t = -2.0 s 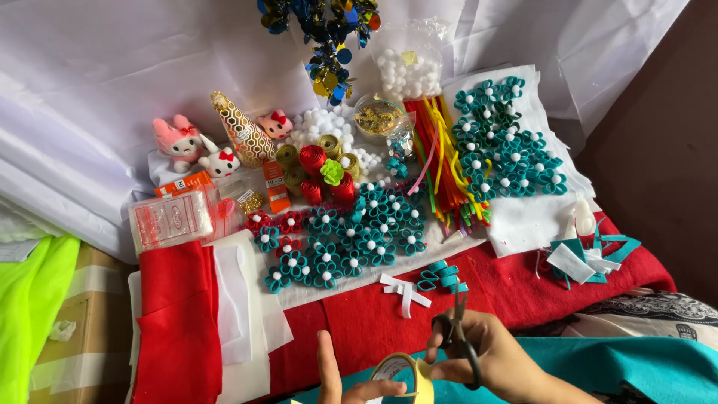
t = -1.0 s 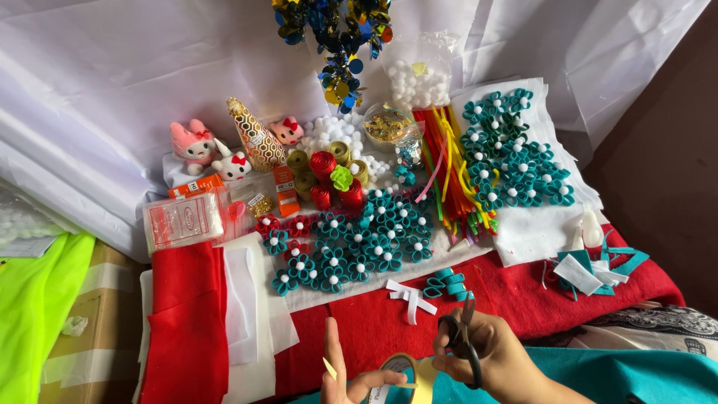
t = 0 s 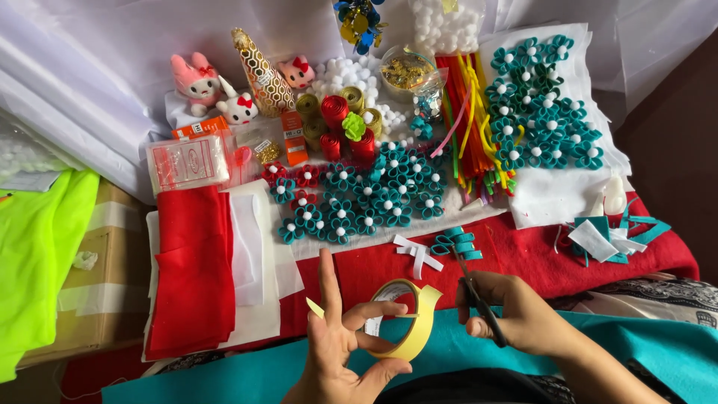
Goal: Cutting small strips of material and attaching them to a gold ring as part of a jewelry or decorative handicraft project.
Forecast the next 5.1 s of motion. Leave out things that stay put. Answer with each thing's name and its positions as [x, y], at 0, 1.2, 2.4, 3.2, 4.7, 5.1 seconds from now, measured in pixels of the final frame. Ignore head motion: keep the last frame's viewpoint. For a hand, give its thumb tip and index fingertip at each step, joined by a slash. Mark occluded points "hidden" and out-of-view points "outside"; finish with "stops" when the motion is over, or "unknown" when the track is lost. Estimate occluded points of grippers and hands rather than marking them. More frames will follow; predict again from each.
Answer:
roll of yellow tape: [399, 321] [407, 332] [405, 328] [403, 327] [336, 304] [336, 303]
black-handled scissors: [475, 297] [480, 342] [471, 331] [466, 325] [438, 301] [435, 300]
small yellow tape strip: [315, 307] [325, 294] [325, 296] [324, 297] [326, 288] [339, 302]
small yellow tape strip: [406, 315] [416, 322] [416, 324] [413, 324] [325, 274] [327, 275]
left hand: [411, 362]/[317, 305] [413, 367]/[334, 288] [413, 363]/[334, 288] [412, 365]/[333, 284] [373, 316]/[321, 289] [376, 320]/[333, 302]
right hand: [466, 325]/[460, 315] [468, 356]/[479, 351] [468, 355]/[487, 346] [465, 354]/[489, 341] [422, 300]/[431, 296] [424, 296]/[427, 296]

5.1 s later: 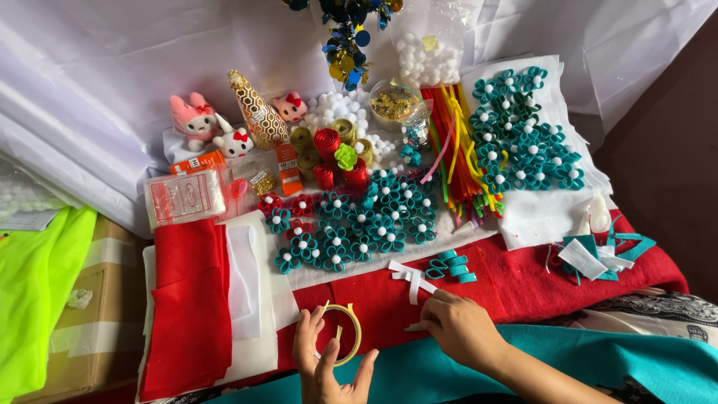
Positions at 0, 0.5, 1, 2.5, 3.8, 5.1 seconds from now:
roll of yellow tape: [334, 334] [334, 334] [334, 334] [348, 314] stops
small yellow tape strip: [338, 332] [312, 303] [308, 305] [319, 300] hidden hidden
small yellow tape strip: [325, 305] [343, 308] hidden hidden [374, 326] [368, 319]
left hand: [375, 349]/[332, 332] [379, 353]/[337, 310] [365, 341]/[320, 314] [331, 340]/[292, 312] [354, 366]/[320, 313] [341, 354]/[309, 302]
right hand: [421, 321]/[424, 321] [425, 317]/[428, 323] [425, 324]/[432, 321] [371, 310]/[386, 319] [381, 324]/[381, 316] [439, 312]/[437, 312]

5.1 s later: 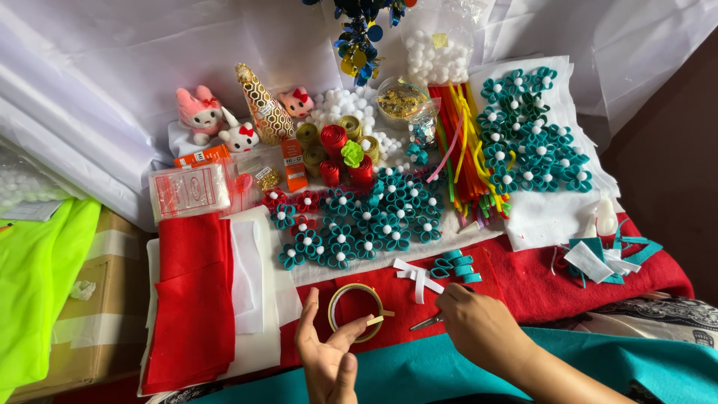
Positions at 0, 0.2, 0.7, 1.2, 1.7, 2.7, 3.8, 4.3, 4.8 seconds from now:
black-handled scissors: [442, 316] [443, 316] [447, 326] [446, 339] [445, 307] [438, 324] [429, 351] [430, 343] [413, 306]
small yellow tape strip: hidden [312, 291] [320, 289] [337, 290] [355, 294] [318, 285] [330, 283] stops
small yellow tape strip: [375, 320] [375, 314] [378, 300] [395, 309] [414, 321] [393, 319] [402, 319] [396, 322] [386, 327]
left hand: [348, 355]/[315, 301] [331, 344]/[310, 296] [332, 352]/[317, 293] [339, 359]/[332, 295] [362, 361]/[350, 296] [387, 325]/[322, 287] [399, 328]/[332, 286] [394, 327]/[328, 288] [378, 328]/[328, 290]
right hand: [444, 313]/[442, 313] [461, 313]/[456, 311] [469, 318]/[467, 317] [441, 354]/[437, 343] [414, 321]/[427, 306] [417, 339]/[432, 325] [424, 377]/[433, 373] [425, 370]/[432, 355] [394, 329]/[405, 309]

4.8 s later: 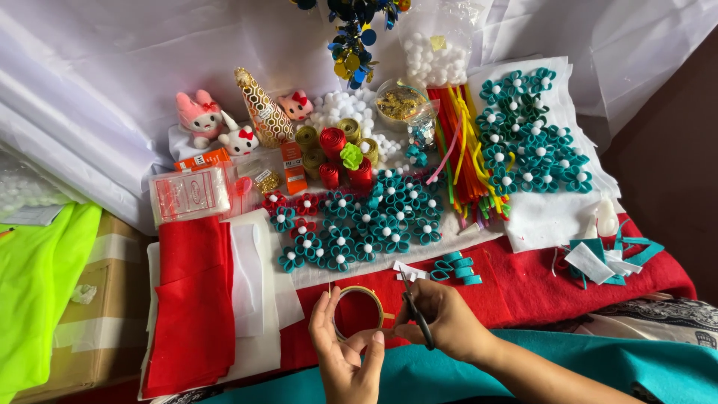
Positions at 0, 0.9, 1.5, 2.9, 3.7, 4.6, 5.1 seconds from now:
black-handled scissors: [413, 311] [388, 289] [391, 302] [392, 330] [421, 294] [411, 295] [394, 305]
small yellow tape strip: [330, 287] [312, 286] [303, 292] hidden [300, 286] [310, 293] [293, 296]
left hand: [378, 332]/[327, 295] [362, 326]/[314, 295] [357, 326]/[305, 300] [359, 322]/[291, 279] [357, 336]/[302, 291] [367, 345]/[312, 299] [353, 334]/[296, 299]
right hand: [394, 333]/[405, 313] [378, 306]/[397, 295] [386, 312]/[404, 292] [398, 342]/[400, 317] [392, 319]/[404, 301] [382, 315]/[397, 303] [383, 321]/[400, 312]

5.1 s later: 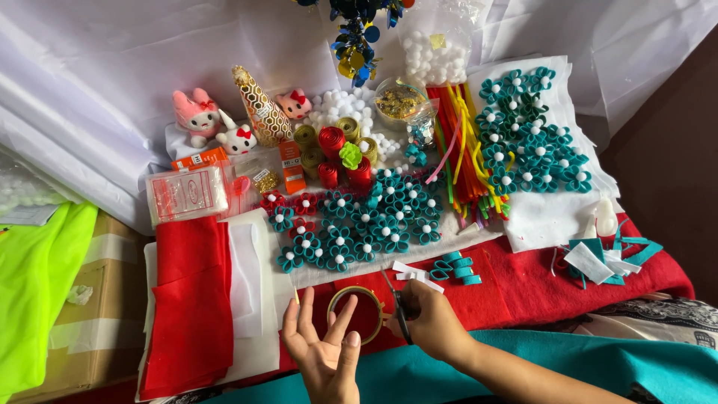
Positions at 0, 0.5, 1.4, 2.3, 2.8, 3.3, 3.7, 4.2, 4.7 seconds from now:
black-handled scissors: [397, 305] [386, 310] [425, 315] [437, 306] [436, 308] [435, 308] [448, 300] [440, 362] [435, 352]
small yellow tape strip: [296, 296] [296, 297] [383, 306] [400, 326] [399, 327] [399, 330] [398, 320] [407, 323] [408, 326]
left hand: [357, 335]/[299, 299] [360, 336]/[299, 302] [363, 335]/[378, 308] [398, 330]/[396, 329] [398, 328]/[395, 329] [400, 329]/[395, 323] [393, 324]/[393, 322] [402, 327]/[402, 327] [407, 328]/[405, 328]
right hand: [385, 321]/[403, 311] [378, 325]/[397, 313] [404, 330]/[422, 316] [408, 319]/[423, 306] [409, 322]/[423, 309] [407, 323]/[421, 308] [419, 321]/[435, 304] [435, 383]/[434, 377] [430, 377]/[447, 371]

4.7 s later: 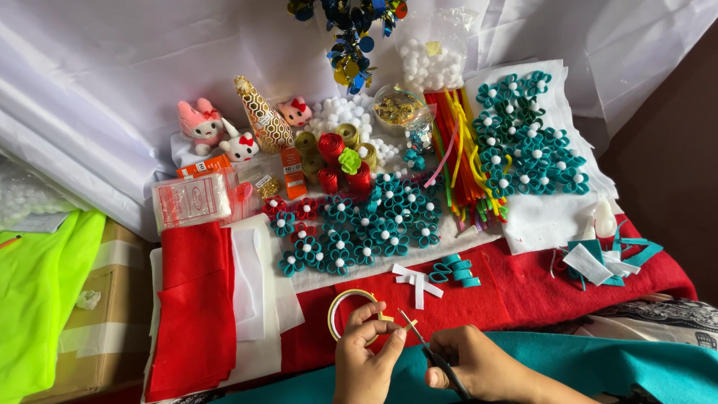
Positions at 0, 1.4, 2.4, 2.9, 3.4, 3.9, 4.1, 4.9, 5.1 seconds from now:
black-handled scissors: [432, 353] [438, 344] [436, 349] [434, 353] [433, 354] [430, 352] [423, 352] [434, 336] [434, 335]
left hand: [404, 330]/[402, 330] [369, 342]/[362, 345] [375, 334]/[366, 336] [375, 339]/[369, 340] [376, 336]/[367, 339] [370, 325]/[365, 322] [385, 320]/[380, 320] [373, 359]/[376, 327] [373, 372]/[366, 329]
right hand: [426, 378]/[444, 372] [431, 367]/[443, 355] [426, 375]/[440, 360] [422, 381]/[443, 363] [422, 383]/[439, 365] [414, 392]/[438, 351] [409, 386]/[434, 343] [420, 372]/[438, 324] [418, 373]/[438, 324]

